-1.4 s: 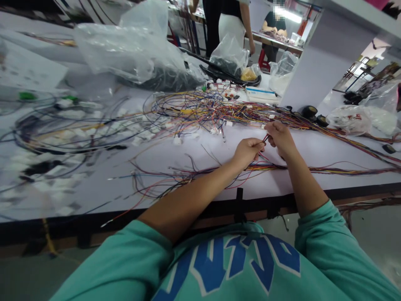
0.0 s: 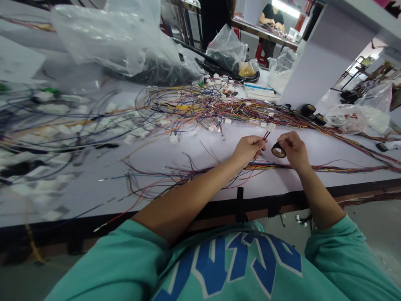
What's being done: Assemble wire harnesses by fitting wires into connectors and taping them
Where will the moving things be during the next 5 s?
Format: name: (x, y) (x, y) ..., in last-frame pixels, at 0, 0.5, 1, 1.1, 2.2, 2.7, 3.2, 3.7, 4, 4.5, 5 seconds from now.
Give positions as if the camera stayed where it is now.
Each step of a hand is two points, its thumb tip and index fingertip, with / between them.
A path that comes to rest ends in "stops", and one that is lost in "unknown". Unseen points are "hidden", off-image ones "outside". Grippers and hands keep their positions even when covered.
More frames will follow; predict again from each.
black tape roll: (279, 150) (278, 143) (278, 148) (277, 147) (277, 157) (278, 137) (261, 138) (275, 152) (270, 150) (271, 146) (256, 155)
left hand: (263, 142)/(267, 143) (267, 146)/(265, 146) (268, 140)/(266, 145) (268, 141)/(266, 145) (271, 150)/(270, 149) (267, 148)/(265, 148) (271, 137)/(264, 143) (274, 153)/(271, 148) (265, 145)/(263, 145) (263, 145)/(262, 146) (261, 143)/(261, 143)
right hand: (279, 142)/(276, 142) (269, 140)/(266, 134) (271, 145)/(274, 129) (270, 147)/(272, 134) (278, 147)/(273, 144) (269, 144)/(269, 138) (265, 151)/(265, 151) (272, 140)/(273, 139) (266, 145)/(263, 135) (267, 147)/(261, 144) (267, 154)/(261, 143)

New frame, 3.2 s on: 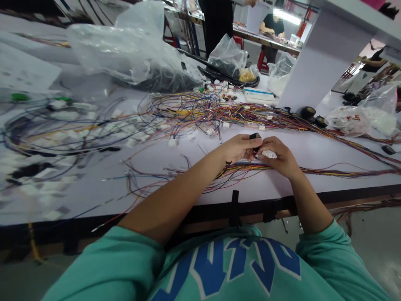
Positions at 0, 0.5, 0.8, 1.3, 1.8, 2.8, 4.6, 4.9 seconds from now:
black tape roll: (255, 140) (270, 155) (259, 156) (256, 152) (240, 163) (246, 163) (260, 150) (264, 162)
left hand: (266, 139)/(260, 146) (269, 155)/(266, 150) (261, 148)/(259, 148) (259, 148)/(258, 149) (257, 145)/(257, 146) (255, 142)/(255, 141) (254, 156)/(250, 158) (256, 152)/(258, 148)
right hand: (259, 154)/(260, 153) (267, 143)/(269, 142) (262, 148)/(259, 138) (263, 150)/(258, 147) (263, 157)/(257, 145) (265, 167)/(253, 161) (268, 144)/(273, 146) (266, 147)/(267, 150)

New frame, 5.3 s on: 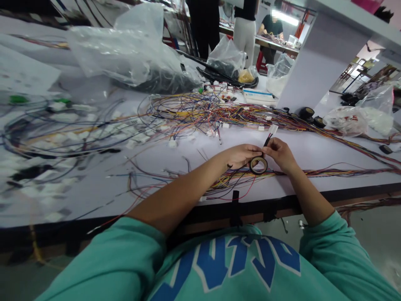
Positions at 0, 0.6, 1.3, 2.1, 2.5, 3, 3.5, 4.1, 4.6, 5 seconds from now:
black tape roll: (258, 165) (271, 156) (262, 156) (287, 133) (291, 147) stops
multicolored wire harness: (257, 175) (256, 173) (253, 175) (253, 174) (251, 168) (254, 165) (255, 166) (254, 161) stops
left hand: (266, 155)/(263, 156) (265, 154)/(260, 156) (258, 160)/(255, 166) (258, 158)/(255, 160) (259, 157)/(250, 161) (257, 154)/(248, 155) (236, 170)/(238, 165) (226, 154)/(225, 156) (214, 162)/(220, 158) (207, 147)/(220, 144)
right hand: (262, 147)/(271, 151) (271, 161)/(267, 154) (261, 158)/(260, 158) (283, 131)/(286, 135) (288, 149)/(290, 136) (278, 146)/(278, 135) (255, 160)/(252, 156) (259, 166)/(257, 157) (259, 164)/(257, 160) (257, 165)/(256, 161)

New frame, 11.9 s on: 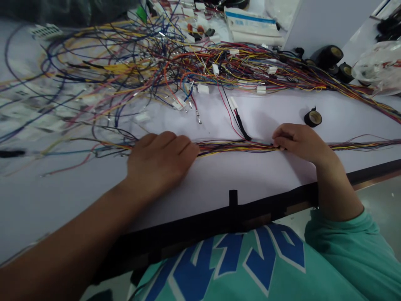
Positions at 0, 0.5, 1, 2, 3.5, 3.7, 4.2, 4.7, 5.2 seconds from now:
multicolored wire harness: (247, 145) (248, 148) (247, 149) (244, 149) (249, 149) (252, 150) (243, 147) (233, 148) (227, 151)
short black sleeve tube: (11, 154) (11, 154) (11, 154) (11, 154) (11, 154) (11, 154) (11, 154) (11, 154) outside
left hand: (190, 148)/(188, 159) (185, 153)/(190, 162) (208, 156)/(207, 147) (214, 170)/(215, 171) (202, 160)/(206, 159) (198, 158)/(207, 151) (195, 156)/(199, 154) outside outside/(16, 140)
right hand: (278, 141)/(273, 143) (280, 143)/(273, 144) (271, 154)/(263, 158) (250, 147)/(249, 150) (264, 148)/(265, 151) (292, 127)/(286, 139) (312, 84)/(297, 105) (161, 147)/(174, 146) (154, 139)/(178, 140)

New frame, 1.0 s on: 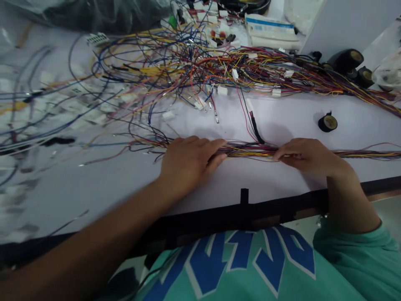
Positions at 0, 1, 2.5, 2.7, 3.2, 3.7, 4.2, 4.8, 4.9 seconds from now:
multicolored wire harness: (259, 150) (256, 150) (262, 151) (266, 151) (258, 148) (249, 148) (243, 151) stops
short black sleeve tube: (58, 141) (58, 141) (58, 141) (58, 141) (58, 141) (58, 141) (50, 131) (129, 135) (137, 135)
left hand: (223, 154)/(222, 146) (227, 168)/(228, 169) (217, 157)/(220, 157) (214, 155)/(222, 150) (212, 154)/(214, 152) outside (46, 138)/(70, 130) (139, 140)/(138, 133) (152, 144)/(153, 134)
right hand: (283, 157)/(274, 160) (262, 148)/(261, 151) (278, 150)/(278, 153) (308, 132)/(300, 143) (334, 90)/(316, 110) (184, 143)/(194, 143) (180, 135)/(198, 138) (171, 146)/(177, 148) (171, 144)/(177, 147)

